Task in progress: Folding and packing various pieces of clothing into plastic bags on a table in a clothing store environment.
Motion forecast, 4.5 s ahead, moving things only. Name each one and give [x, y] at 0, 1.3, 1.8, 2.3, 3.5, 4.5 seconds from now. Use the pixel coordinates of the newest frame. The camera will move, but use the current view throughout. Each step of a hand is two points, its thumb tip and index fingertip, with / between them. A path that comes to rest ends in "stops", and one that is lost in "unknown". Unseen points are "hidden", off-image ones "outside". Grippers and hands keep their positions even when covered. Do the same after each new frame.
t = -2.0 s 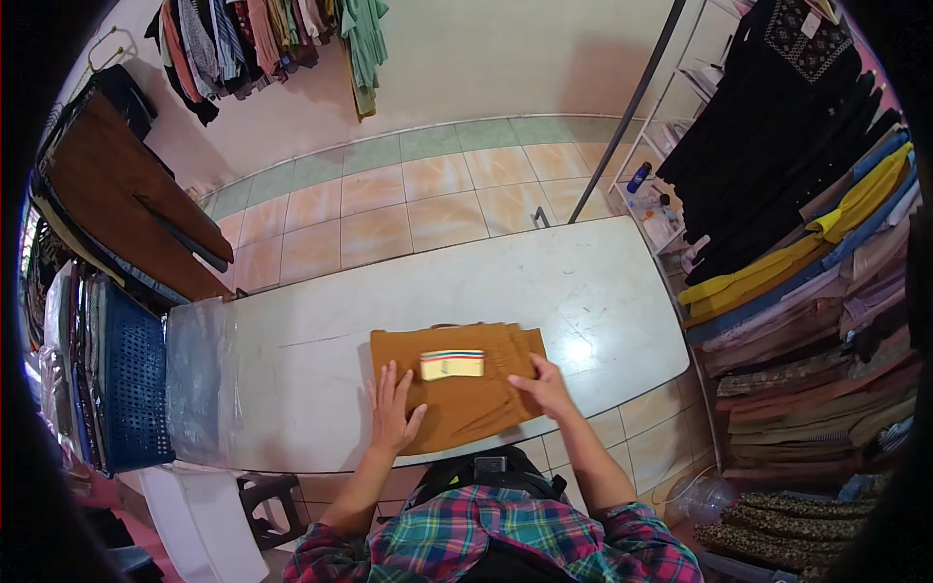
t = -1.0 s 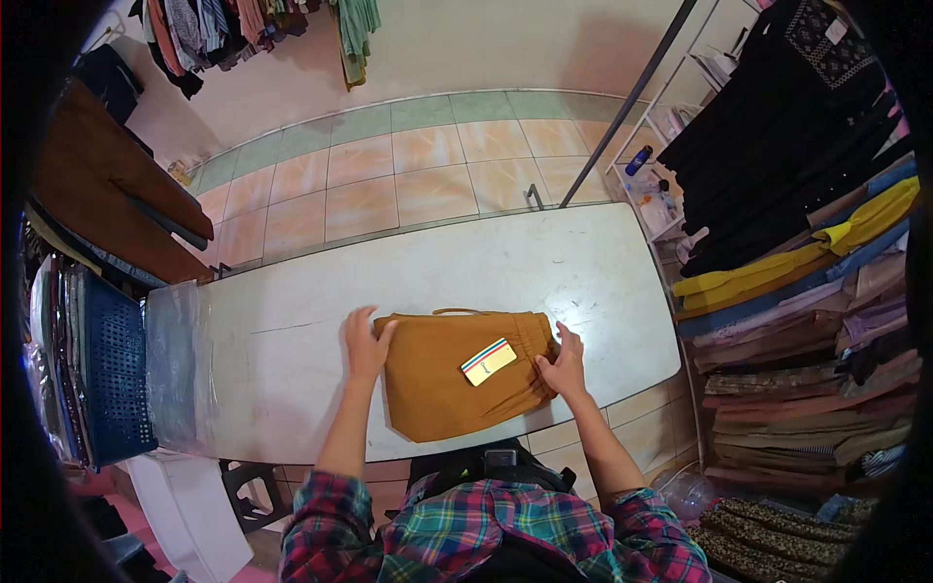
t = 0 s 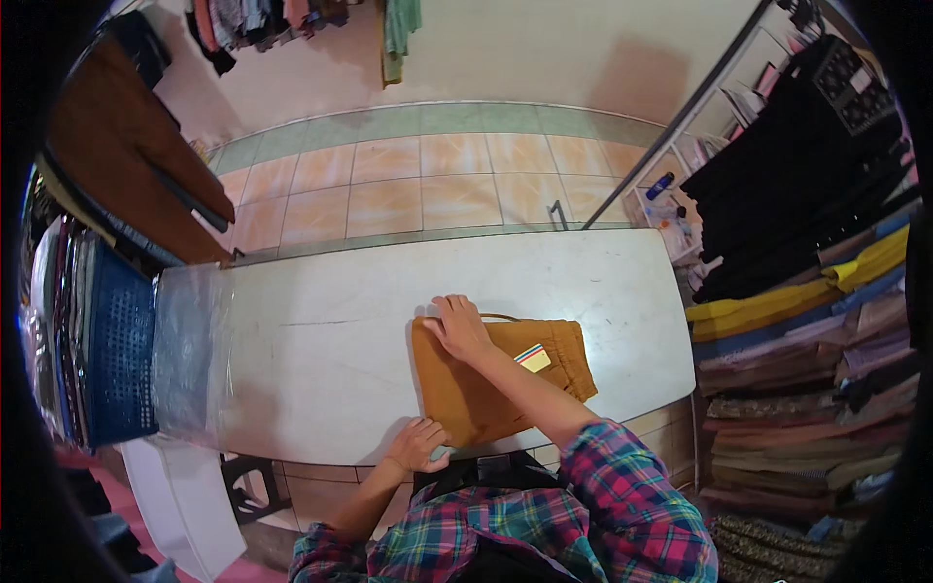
folded mustard trousers: [493, 385] [533, 351] [548, 345] [549, 346] [543, 334] [541, 354]
left hand: [442, 440]/[445, 434] [463, 367]/[451, 356] [482, 379]/[469, 377] [481, 381]/[469, 375] [400, 404]/[395, 378] [200, 359]/[206, 358]
right hand: [430, 325]/[440, 304] [549, 367]/[573, 347] [565, 410]/[570, 391] [578, 407]/[586, 409] [527, 405]/[562, 365] [509, 407]/[556, 384]

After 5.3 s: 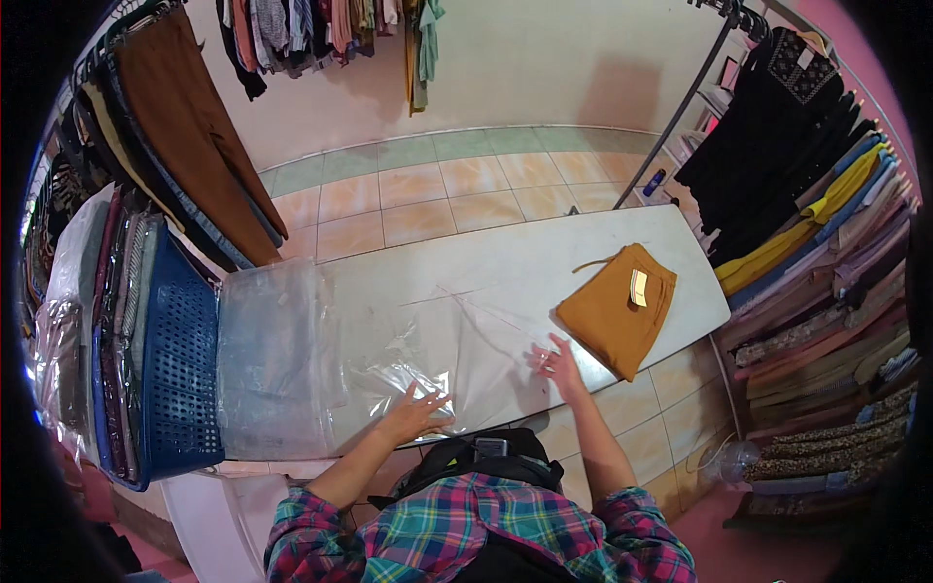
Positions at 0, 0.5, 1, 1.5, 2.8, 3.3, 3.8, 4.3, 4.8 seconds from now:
clear plastic bag: [445, 357] [469, 365] [473, 352] [460, 363] [463, 341] [475, 339] [502, 322] stops
left hand: [440, 433]/[451, 418] [423, 406]/[412, 366] [444, 391]/[420, 364] [397, 370]/[374, 342] [524, 383]/[495, 346] [515, 370]/[499, 349] [542, 362]/[531, 340] [546, 379]/[539, 347] [544, 402]/[534, 374]
right hand: [561, 340]/[547, 335] [561, 401]/[563, 399] [559, 405]/[563, 404] [546, 379]/[558, 366] [517, 369]/[505, 349] [562, 314]/[560, 294] [580, 339]/[573, 320] [561, 313]/[568, 293] [600, 379]/[583, 368]

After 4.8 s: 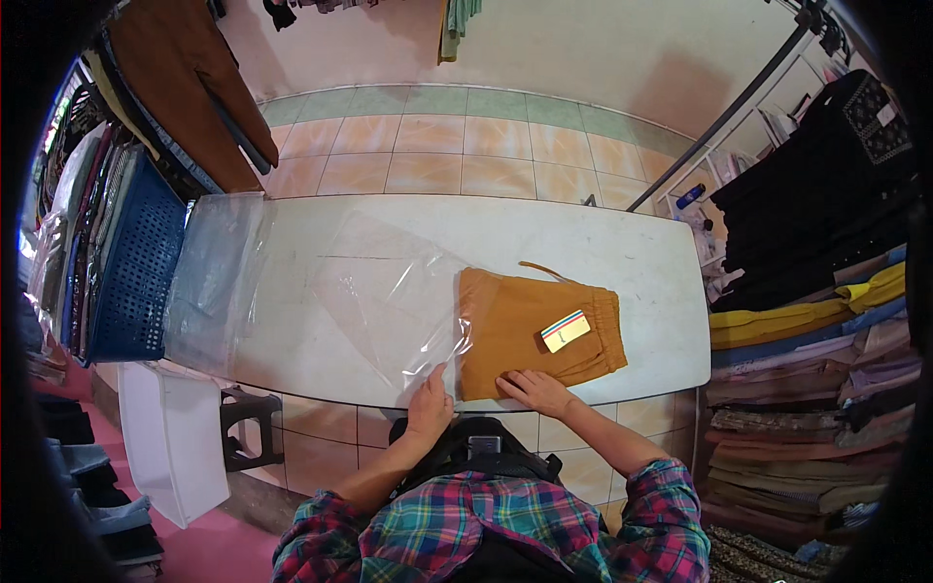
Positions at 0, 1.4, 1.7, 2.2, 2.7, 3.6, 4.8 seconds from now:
folded mustard trousers: [535, 332] [491, 335] [491, 335] [491, 335] [511, 281] stops
clear plastic bag: [401, 303] [474, 261] [472, 261] [497, 315] [509, 268] [505, 304] [505, 304]
left hand: [442, 398]/[439, 365] [413, 304]/[402, 291] [409, 312]/[401, 318] [420, 379]/[413, 384] [446, 288]/[442, 302] [441, 372]/[438, 363] [443, 373]/[441, 370]
right hand: [517, 397]/[499, 379] [542, 324]/[559, 320] [543, 295]/[549, 296] [554, 386]/[560, 391] [564, 312]/[555, 320] [535, 412]/[542, 398] [551, 386]/[570, 376]

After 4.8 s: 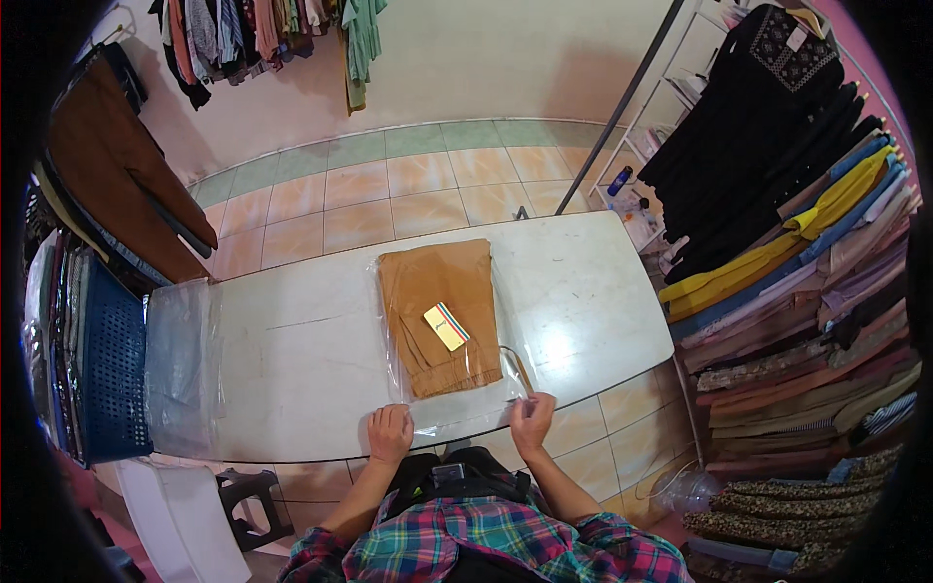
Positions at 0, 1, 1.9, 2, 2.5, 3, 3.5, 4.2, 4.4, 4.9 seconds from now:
folded mustard trousers: [442, 316] [438, 398] [437, 384] [441, 387] [420, 401] [339, 400] [209, 392] hidden hidden [40, 292]
clear plastic bag: [448, 335] [438, 381] [432, 374] [437, 376] [417, 383] [344, 378] [211, 373] hidden hidden [37, 299]
left hand: [407, 414]/[404, 411] [336, 330]/[338, 337] [386, 356]/[368, 354] [392, 343]/[385, 344] [362, 339]/[360, 343] [279, 337]/[277, 325] [150, 334]/[151, 318] unknown
right hand: [515, 400]/[531, 386] [524, 296]/[534, 296] [513, 433]/[526, 429] [504, 438]/[507, 432] [472, 444]/[479, 430] [417, 425]/[430, 392] [307, 424]/[312, 377] [53, 326]/[55, 284] [36, 302]/[36, 268] [39, 274]/[50, 250]

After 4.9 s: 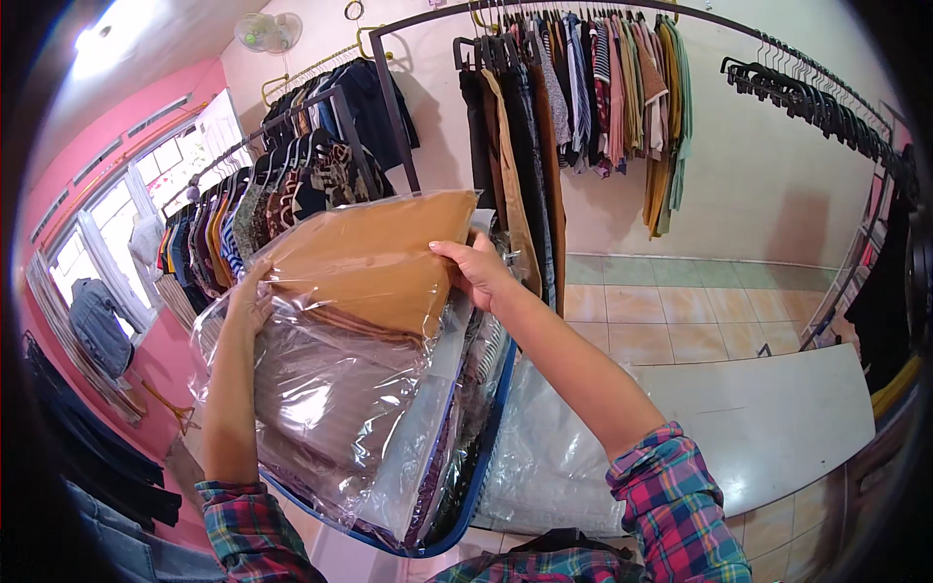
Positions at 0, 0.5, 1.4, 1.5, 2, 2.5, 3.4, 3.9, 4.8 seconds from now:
left hand: [260, 257]/[262, 265] [241, 233]/[223, 247] [324, 269]/[319, 241] [321, 270]/[317, 242] [280, 300]/[270, 257] [383, 551]/[373, 539] [553, 491]/[528, 474] [552, 490]/[530, 468] [555, 486]/[534, 459]
right hand: [425, 242]/[445, 227] [427, 240]/[476, 203] [383, 287]/[413, 238] [381, 286]/[411, 236] [604, 354]/[614, 319] [578, 495]/[576, 471] [715, 411]/[710, 407] [615, 165]/[617, 164] [558, 27]/[574, 40]

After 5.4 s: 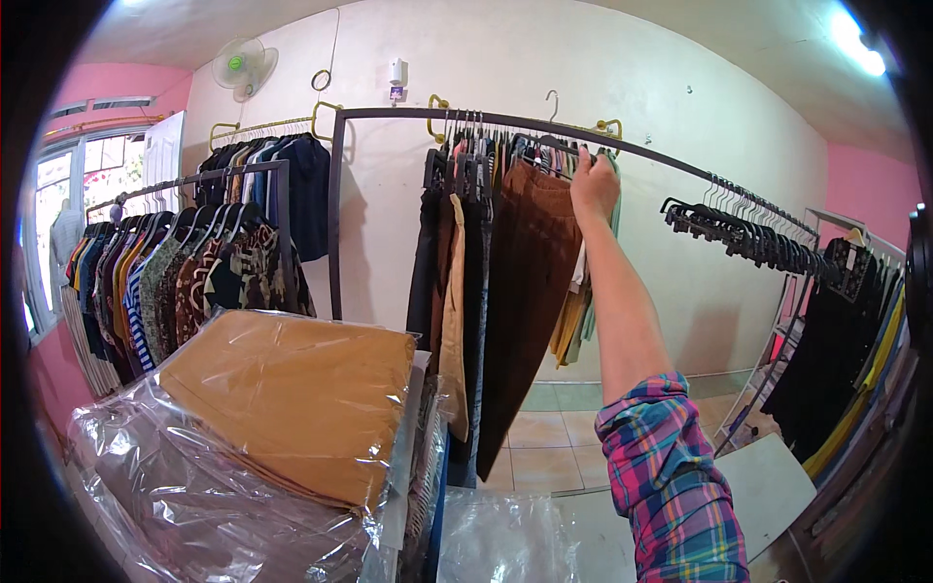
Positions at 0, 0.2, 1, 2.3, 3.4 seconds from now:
brown trousers on a clip hanger: [525, 277] [559, 288] [767, 404] [823, 521] [672, 567]
left hand: outside outside outside [709, 550]/[693, 527] [644, 552]/[636, 549]
right hand: [580, 148]/[589, 165] [639, 183]/[645, 200] [864, 384]/[860, 387] unknown

